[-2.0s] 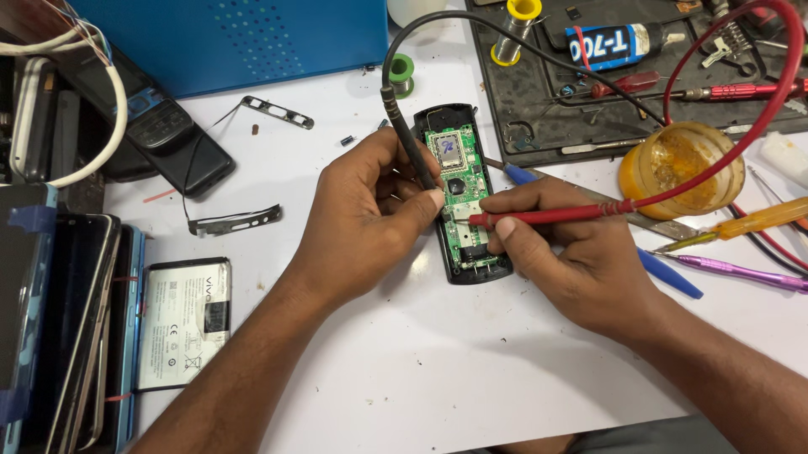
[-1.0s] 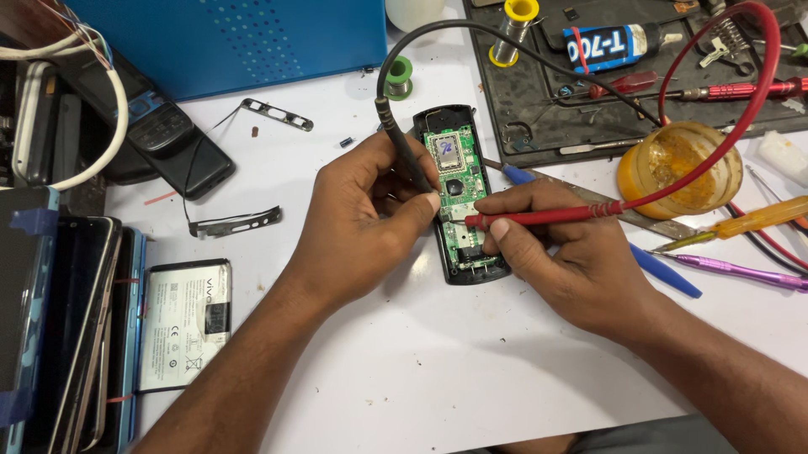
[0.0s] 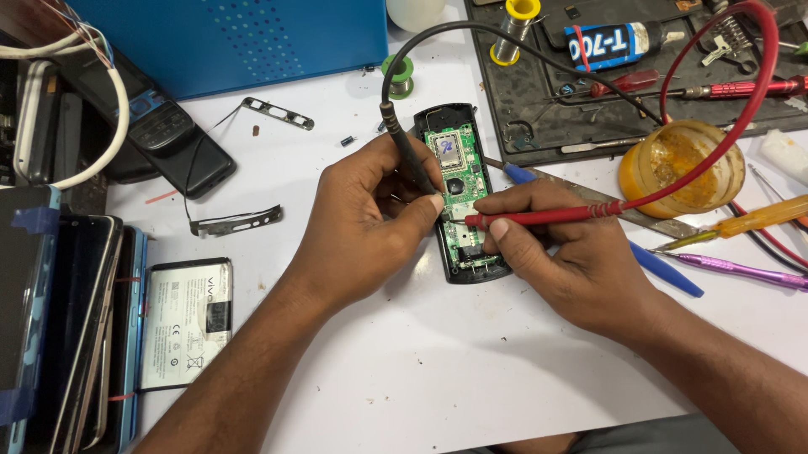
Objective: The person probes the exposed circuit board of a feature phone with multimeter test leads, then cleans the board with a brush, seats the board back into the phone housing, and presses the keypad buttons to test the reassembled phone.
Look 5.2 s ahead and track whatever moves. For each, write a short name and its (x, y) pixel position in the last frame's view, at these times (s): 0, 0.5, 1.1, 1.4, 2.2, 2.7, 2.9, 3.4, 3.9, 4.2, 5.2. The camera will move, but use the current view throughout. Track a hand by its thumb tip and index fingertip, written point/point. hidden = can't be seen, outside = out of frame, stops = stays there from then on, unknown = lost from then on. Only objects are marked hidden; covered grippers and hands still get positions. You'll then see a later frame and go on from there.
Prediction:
black multimeter probe: (409, 155) (410, 154) (411, 153) (411, 152) (394, 145) (385, 142) (384, 141) (386, 141) (399, 144) (399, 146) (419, 131)
red multimeter probe: (540, 217) (540, 216) (542, 219) (541, 218) (539, 219) (541, 215) (551, 217) (554, 221) (578, 224) (578, 222) (760, 276)
left hand: (437, 205)/(435, 185) (436, 201)/(437, 182) (438, 202)/(440, 183) (437, 201)/(439, 182) (423, 199)/(424, 179) (418, 199)/(416, 177) (417, 203)/(417, 180) (419, 203)/(420, 179) (433, 213)/(434, 189) (434, 210)/(435, 188) (482, 262)/(494, 219)
right hand: (498, 229)/(485, 214) (499, 227)/(486, 213) (500, 228)/(489, 214) (499, 230)/(489, 213) (492, 232)/(480, 214) (492, 227)/(480, 212) (502, 230)/(484, 219) (503, 236)/(488, 223) (522, 237)/(504, 223) (521, 238)/(502, 224) (654, 299)/(595, 268)

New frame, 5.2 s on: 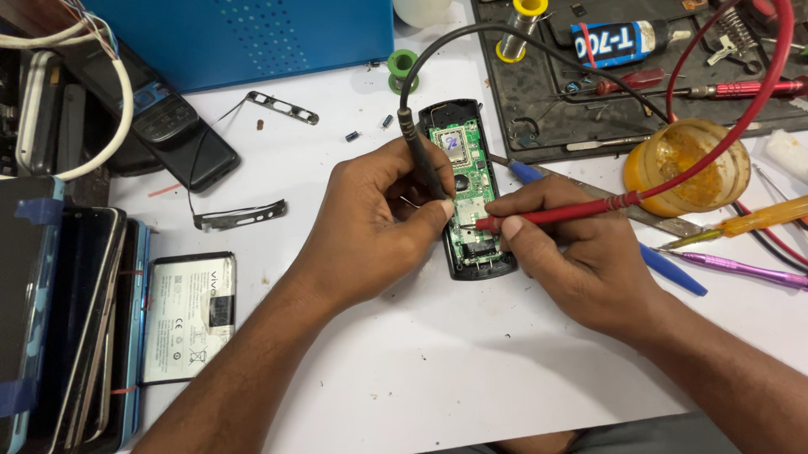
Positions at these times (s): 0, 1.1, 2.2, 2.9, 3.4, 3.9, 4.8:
black multimeter probe: (423, 160) (419, 161) (401, 161) (421, 179) (429, 143) (421, 137) (417, 132)
red multimeter probe: (553, 214) (555, 219) (629, 231) (640, 227) (593, 176) (583, 173) (592, 175)
left hand: (446, 208)/(449, 191) (443, 212)/(447, 195) (454, 244)/(451, 207) (472, 266)/(470, 232) (463, 208)/(465, 184) (453, 200)/(454, 178) (459, 197)/(456, 170)
right hand: (515, 224)/(498, 215) (512, 229)/(497, 218) (563, 250)/(542, 261) (569, 252)/(544, 262) (538, 197)/(522, 209) (531, 195)/(513, 207) (538, 197)/(518, 210)

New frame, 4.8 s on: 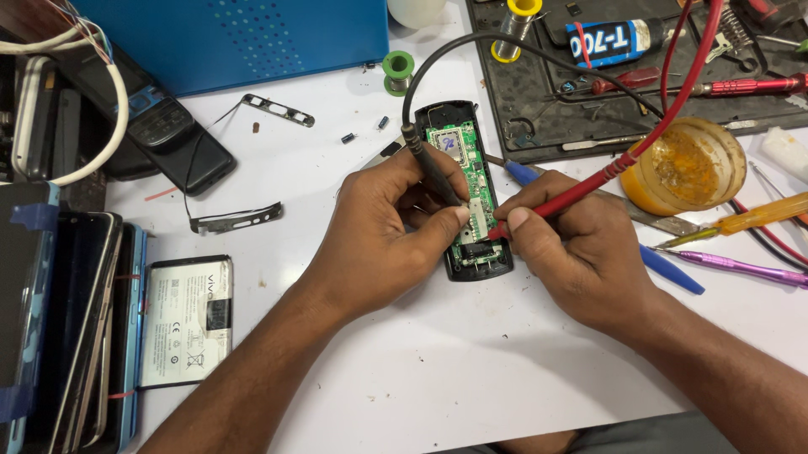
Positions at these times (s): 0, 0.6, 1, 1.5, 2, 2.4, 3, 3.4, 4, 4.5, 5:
red multimeter probe: (561, 199) (562, 201) (563, 203) (565, 207) (580, 192) (574, 189) (567, 189) (564, 190) (559, 184) (568, 181) (565, 178)
right hand: (521, 215)/(507, 224) (520, 216)/(509, 227) (521, 219)/(510, 230) (523, 225)/(511, 233) (543, 197)/(526, 209) (538, 193)/(525, 204) (531, 195)/(518, 206) (527, 195)/(515, 205) (517, 190)/(510, 202) (532, 186)/(519, 200) (526, 189)/(517, 204)

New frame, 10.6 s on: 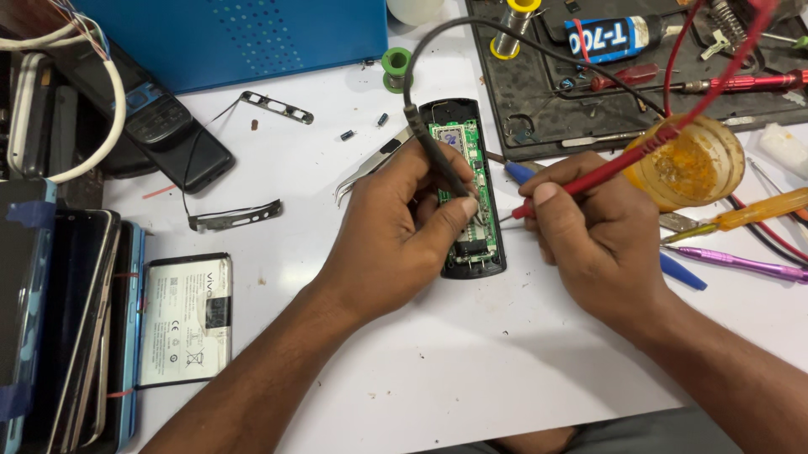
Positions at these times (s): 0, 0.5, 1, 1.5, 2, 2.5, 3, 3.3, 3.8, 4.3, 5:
black multimeter probe: (437, 156) (421, 93) (411, 130) (420, 157) (407, 147) (411, 155) (411, 153) (410, 154) (406, 143) stops
red multimeter probe: (591, 177) (589, 138) (562, 157) (560, 177) (555, 188) (549, 192) (549, 193) (546, 193) (559, 187) (549, 191) (549, 192)
left hand: (467, 208)/(465, 184) (441, 155)/(443, 127) (437, 188)/(439, 167) (447, 198)/(449, 185) (434, 191)/(436, 179) (434, 191)/(438, 181) (435, 191)/(439, 181) (434, 188)/(439, 177) stops
right hand: (544, 188)/(533, 195) (538, 155)/(534, 147) (517, 169)/(511, 165) (512, 197)/(509, 185) (509, 203)/(506, 220) (500, 208)/(493, 196) (497, 208)/(493, 197) (497, 206)/(493, 195) (511, 201)/(505, 196) (502, 207)/(497, 201) (504, 210)/(500, 203)

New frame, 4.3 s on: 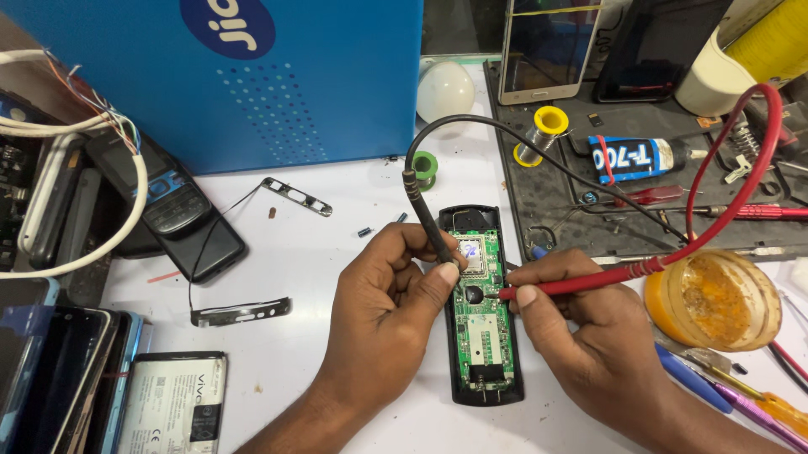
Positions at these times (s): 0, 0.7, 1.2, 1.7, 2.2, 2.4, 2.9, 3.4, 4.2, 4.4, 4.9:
black multimeter probe: (428, 222) (427, 223) (432, 225) (436, 232) (432, 231) (433, 231) (440, 247) stops
left hand: (452, 273)/(454, 257) (452, 272)/(454, 256) (457, 274)/(459, 260) (459, 281)/(461, 267) (459, 284)/(458, 269) (459, 282)/(459, 270) (466, 291)/(469, 275) stops

